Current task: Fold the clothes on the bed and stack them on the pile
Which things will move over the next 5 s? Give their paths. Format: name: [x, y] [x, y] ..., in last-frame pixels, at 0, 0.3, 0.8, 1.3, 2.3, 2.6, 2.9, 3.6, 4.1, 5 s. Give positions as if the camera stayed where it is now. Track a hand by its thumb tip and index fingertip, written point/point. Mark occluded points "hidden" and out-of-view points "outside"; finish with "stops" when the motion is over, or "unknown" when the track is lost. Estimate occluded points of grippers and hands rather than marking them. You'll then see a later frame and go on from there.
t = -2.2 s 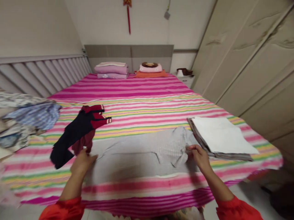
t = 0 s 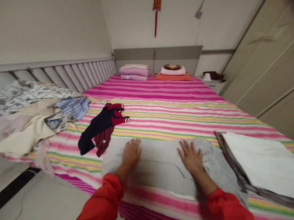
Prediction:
light gray shirt: [168, 165] [171, 165] [172, 167] [173, 164] [187, 167] [188, 166] [187, 167] [186, 168] [188, 167] [185, 166]
left hand: [139, 147]/[140, 140] [121, 146]/[123, 139] [105, 163]/[102, 161] [112, 150]/[107, 154] [158, 148]/[157, 145] [173, 151]/[168, 146] [162, 150]/[163, 141] [156, 151]/[155, 142] [156, 151]/[155, 142] [137, 147]/[142, 143]
right hand: [179, 149]/[180, 142] [190, 151]/[191, 144] [202, 162]/[204, 154] [202, 163]/[204, 155] [201, 162]/[203, 154] [202, 162]/[203, 155] [202, 161]/[203, 155] [185, 150]/[183, 150] [175, 142]/[175, 134] [175, 145]/[175, 140]

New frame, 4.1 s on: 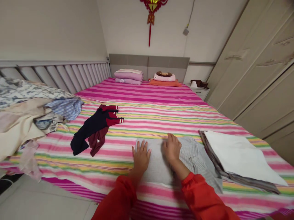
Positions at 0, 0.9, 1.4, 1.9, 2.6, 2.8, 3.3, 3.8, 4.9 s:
light gray shirt: [177, 162] [175, 161] [175, 161] [152, 155] [152, 157] [151, 157] [144, 153] [131, 149] [132, 153]
left hand: [149, 149]/[148, 142] [132, 146]/[135, 142] [143, 152]/[141, 156] [127, 142]/[125, 142] [157, 158]/[154, 147] [167, 168]/[162, 153] [173, 171]/[166, 154] [136, 169]/[136, 160] [118, 151]/[115, 149]
right hand: [166, 140]/[166, 134] [166, 143]/[166, 139] [158, 156]/[158, 147] [189, 165]/[191, 158] [185, 163]/[187, 166] [186, 161]/[182, 163] [168, 143]/[167, 146] [135, 154]/[133, 148] [140, 145]/[143, 137]

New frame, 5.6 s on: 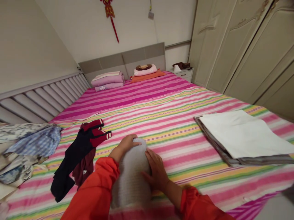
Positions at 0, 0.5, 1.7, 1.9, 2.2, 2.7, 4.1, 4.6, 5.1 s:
light gray shirt: [132, 172] [131, 174] [133, 171] [136, 176] [136, 173] [128, 172] [132, 170] [118, 169] [125, 169]
left hand: [142, 143]/[138, 142] [134, 141]/[129, 141] [116, 148]/[115, 149] [132, 146]/[133, 139] [133, 148]/[133, 142] [143, 161]/[142, 151] [117, 168]/[115, 168] [110, 164]/[113, 154] unknown
right hand: [141, 172]/[144, 152] [140, 172]/[143, 152] [139, 152]/[139, 143] [142, 150]/[139, 143] [142, 150]/[139, 143] [142, 149]/[140, 143] [156, 177]/[154, 168] [161, 178]/[157, 170] [168, 167]/[161, 163]

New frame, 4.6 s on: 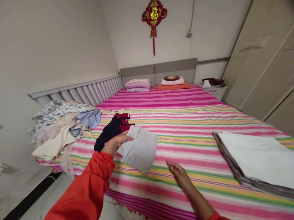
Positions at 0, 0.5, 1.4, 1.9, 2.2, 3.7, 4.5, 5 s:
light gray shirt: [139, 149] [144, 151] [151, 156] [151, 155] [155, 162] [285, 141] [263, 159] [258, 157]
right hand: [170, 167]/[167, 163] [178, 162]/[171, 159] [166, 156]/[166, 160] [161, 153]/[160, 155] [166, 160]/[162, 158] outside/[286, 132] [286, 146]/[291, 146] [233, 147]/[233, 141]

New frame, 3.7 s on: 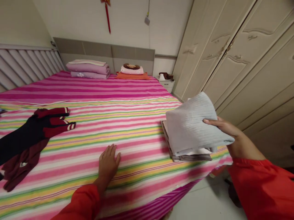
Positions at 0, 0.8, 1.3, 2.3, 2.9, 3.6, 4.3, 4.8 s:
light gray shirt: [195, 125] [187, 138] [184, 138] stops
maroon top: [23, 164] [23, 164] [23, 164] outside [74, 182] [97, 208] outside outside
navy sweater with red trim: [25, 134] [25, 134] [25, 134] outside outside stops
left hand: [118, 153]/[116, 145] [118, 154]/[117, 146] [119, 155]/[117, 146] outside [107, 191]/[100, 203] [71, 204]/[77, 192] outside outside/[102, 213]
right hand: [202, 120]/[197, 118] [196, 126]/[199, 125] [170, 134]/[171, 128] [133, 158]/[136, 149] [108, 180]/[112, 168] outside/[120, 208] outside/[114, 208] outside

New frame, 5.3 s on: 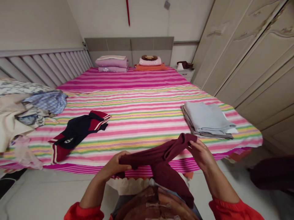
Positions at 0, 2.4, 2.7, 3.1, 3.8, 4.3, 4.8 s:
maroon top: [158, 159] [142, 43] [142, 113] [143, 119] [145, 135] [144, 134] [142, 131]
left hand: [132, 165]/[132, 159] [72, 36]/[72, 32] [112, 133]/[117, 133] [114, 146]/[121, 143] [124, 129]/[121, 131] [121, 125]/[118, 129] [129, 110]/[127, 110]
right hand: [190, 140]/[188, 137] [205, 37]/[199, 34] [175, 116]/[171, 116] [178, 130]/[175, 130] [168, 126]/[166, 126] [164, 119]/[164, 121] unknown

